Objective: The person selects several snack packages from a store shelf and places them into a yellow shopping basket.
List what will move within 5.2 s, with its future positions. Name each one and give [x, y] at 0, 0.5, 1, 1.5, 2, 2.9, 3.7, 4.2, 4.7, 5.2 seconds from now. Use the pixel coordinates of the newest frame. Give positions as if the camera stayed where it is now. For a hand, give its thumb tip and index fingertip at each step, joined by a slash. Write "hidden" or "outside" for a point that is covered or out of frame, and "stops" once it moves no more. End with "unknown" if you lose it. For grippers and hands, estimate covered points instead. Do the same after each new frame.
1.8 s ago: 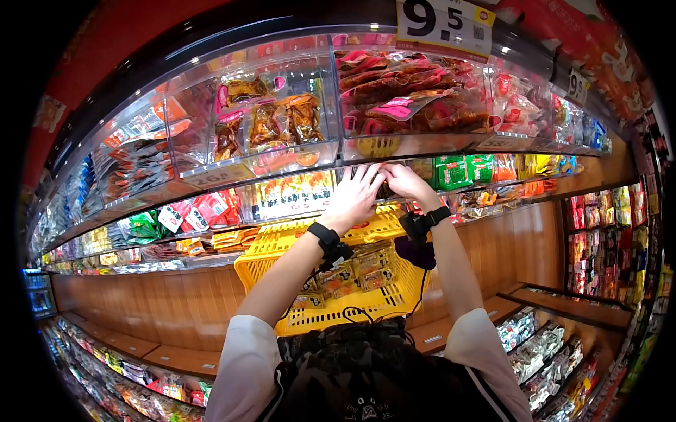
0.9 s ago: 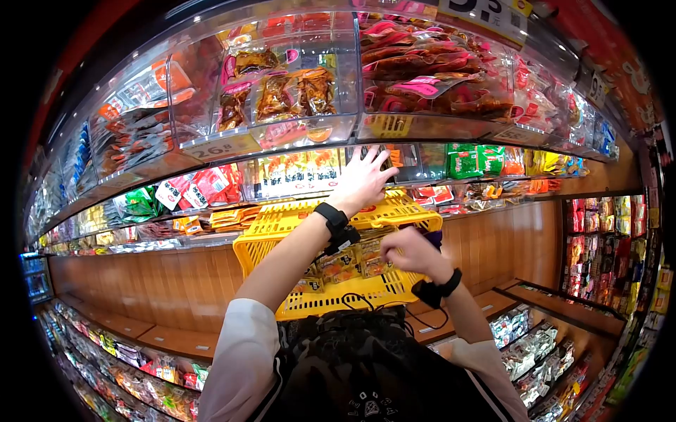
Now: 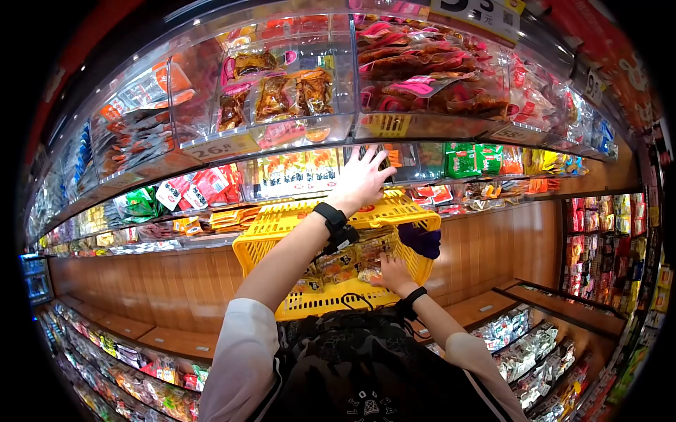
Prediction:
bunch of yellow snack packets: [378, 269] [424, 231] [416, 158] [392, 164] [392, 168] hidden hidden hidden hidden hidden
bunch of yellow snack packets: hidden hidden hidden hidden hidden hidden [379, 262] [424, 164] [398, 165] [398, 167]
left hand: [379, 188]/[392, 165] [379, 189]/[392, 165] [380, 190]/[392, 164] [379, 187]/[394, 151] [380, 186]/[396, 164] [379, 184]/[396, 168] [379, 185]/[394, 168] [378, 186]/[394, 167] [379, 183]/[395, 156] [380, 183]/[401, 154]
right hand: [374, 278]/[381, 257] [422, 229]/[414, 218] [410, 136]/[412, 135] [396, 157]/[389, 155] [402, 170]/[395, 158] [385, 256]/[380, 263] [383, 274]/[380, 262] [436, 141]/[436, 131] [399, 155]/[393, 149] [403, 161]/[402, 152]

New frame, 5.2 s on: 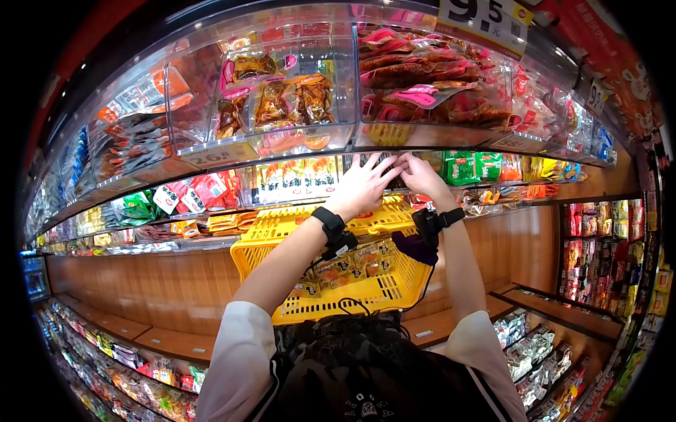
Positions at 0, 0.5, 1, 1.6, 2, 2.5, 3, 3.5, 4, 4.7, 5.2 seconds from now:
bunch of yellow snack packets: hidden hidden hidden [373, 258] [374, 258] [372, 259] [433, 185] [399, 171] [402, 173] hidden hidden
right hand: [403, 167]/[401, 157] [421, 161]/[415, 161] [376, 257]/[369, 244] [382, 260]/[376, 249] [380, 255]/[377, 241] [384, 264]/[378, 256] [425, 171]/[435, 160] [397, 154]/[399, 153] [407, 166]/[403, 162] [415, 174]/[406, 165] [382, 262]/[376, 268]

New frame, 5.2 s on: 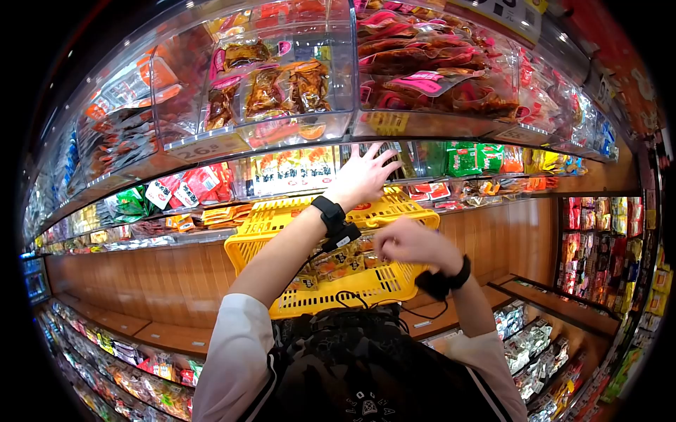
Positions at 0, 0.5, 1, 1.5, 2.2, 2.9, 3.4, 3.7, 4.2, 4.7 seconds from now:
bunch of yellow snack packets: hidden [368, 246] [371, 247] [420, 241] [395, 158] [396, 160] [403, 164] [402, 168] hidden hidden
left hand: [379, 183]/[399, 159] [378, 183]/[397, 158] [379, 181]/[398, 158] [380, 182]/[399, 157] [381, 187]/[389, 155] [383, 186]/[394, 146] [384, 187]/[405, 140] [394, 190]/[412, 147] [394, 187]/[406, 157] [394, 185]/[404, 158]
right hand: [382, 256]/[375, 262] [372, 251]/[373, 226] [376, 251]/[377, 241] [427, 224]/[425, 210] [397, 147]/[399, 136] [393, 147]/[395, 138] [400, 156]/[390, 145] [406, 159]/[406, 154] [426, 162]/[417, 158] [375, 257]/[373, 244]

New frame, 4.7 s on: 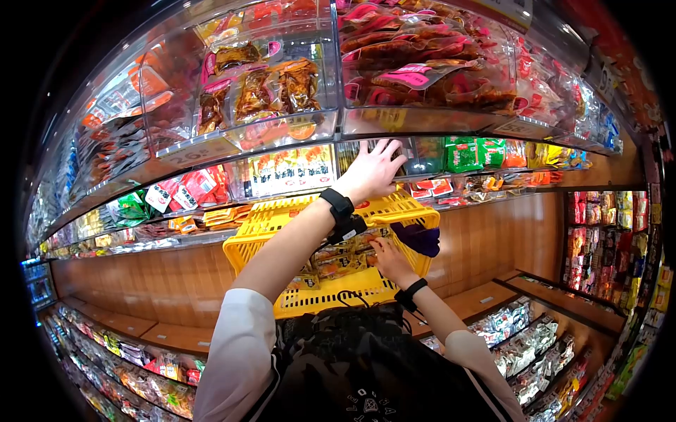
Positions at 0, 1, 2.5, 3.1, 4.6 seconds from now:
bunch of yellow snack packets: [369, 251] [411, 252] [408, 162] hidden hidden
right hand: [376, 256]/[374, 243] [417, 247]/[411, 219] [411, 164]/[411, 153] [361, 262]/[357, 262] [388, 265]/[384, 248]

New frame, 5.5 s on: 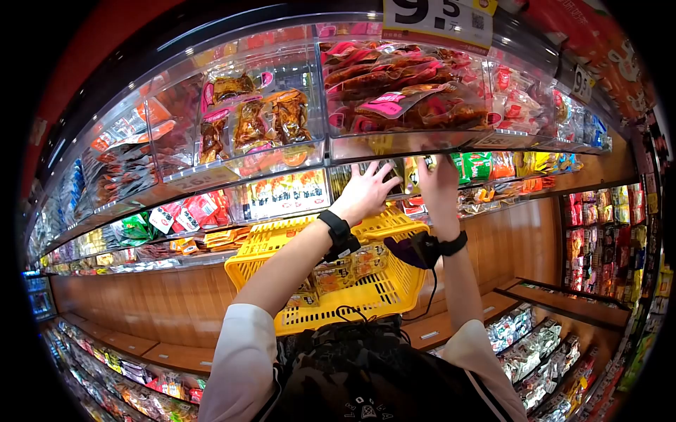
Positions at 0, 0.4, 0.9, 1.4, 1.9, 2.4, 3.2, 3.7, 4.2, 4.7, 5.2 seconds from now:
bunch of yellow snack packets: [425, 171] [401, 175] [402, 175] hidden hidden hidden hidden hidden hidden hidden hidden
bunch of yellow snack packets: hidden hidden hidden [332, 279] [332, 280] [397, 279] [414, 168] [406, 168] hidden hidden hidden
left hand: [381, 201]/[396, 175] [380, 200]/[392, 173] [383, 202]/[400, 164] [380, 199]/[403, 173] [382, 200]/[403, 174] [382, 200]/[403, 173] [385, 201]/[401, 168] [383, 200]/[401, 167] [377, 206]/[393, 175] [348, 238]/[362, 213] [226, 295]/[225, 276]
right hand: [424, 153]/[429, 147] [400, 170]/[402, 166] [404, 182]/[406, 179] [362, 273]/[360, 270] [349, 276]/[341, 265] [404, 290]/[394, 270] [414, 171]/[415, 157] [410, 164]/[411, 161] [386, 150]/[388, 141] [379, 156]/[377, 142] [379, 160]/[380, 151]

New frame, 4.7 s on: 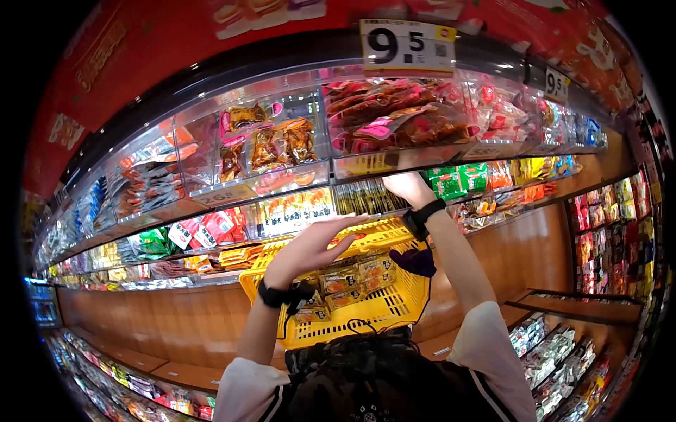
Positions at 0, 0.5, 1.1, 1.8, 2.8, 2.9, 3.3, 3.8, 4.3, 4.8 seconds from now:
bunch of yellow snack packets: [311, 312] [311, 312] [308, 311] [307, 311] [427, 194] [425, 189] [417, 184] [409, 183] stops
left hand: [352, 246]/[363, 223] [242, 304]/[242, 286] [271, 320]/[251, 296] [273, 314]/[251, 292] [271, 309]/[251, 290] stops
right hand: [380, 176]/[377, 163] [379, 179]/[379, 170] [311, 317]/[302, 307] [322, 311]/[317, 304] [435, 193]/[448, 181] [431, 188]/[441, 173] [422, 171]/[423, 164] [411, 179]/[413, 171] [404, 182]/[412, 170] [407, 181]/[415, 164]

